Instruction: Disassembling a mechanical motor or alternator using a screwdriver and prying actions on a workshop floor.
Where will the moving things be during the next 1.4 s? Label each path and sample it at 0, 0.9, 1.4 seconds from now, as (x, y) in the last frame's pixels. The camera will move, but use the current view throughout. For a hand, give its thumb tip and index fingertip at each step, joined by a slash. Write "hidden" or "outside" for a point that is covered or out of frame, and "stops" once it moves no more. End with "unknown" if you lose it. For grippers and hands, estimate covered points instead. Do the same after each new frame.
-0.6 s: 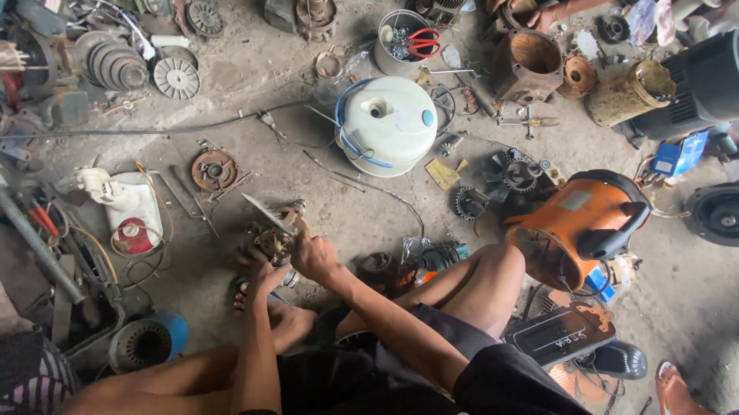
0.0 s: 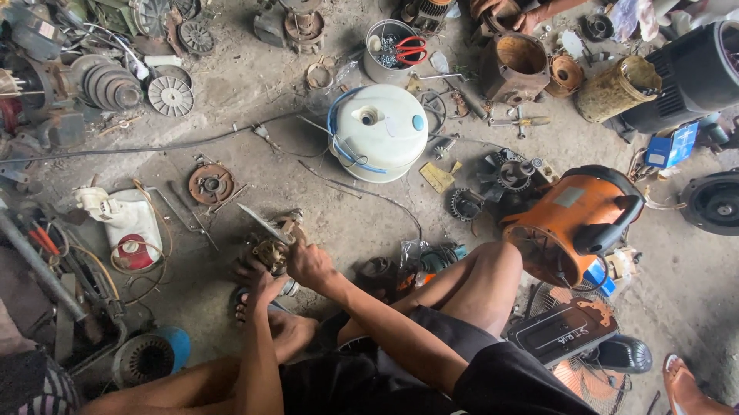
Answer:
long metal-bladed prying tool: (269, 228) (285, 240) (278, 241)
right hand: (282, 247)/(298, 250) (301, 258)/(316, 268) (301, 263)/(304, 259)

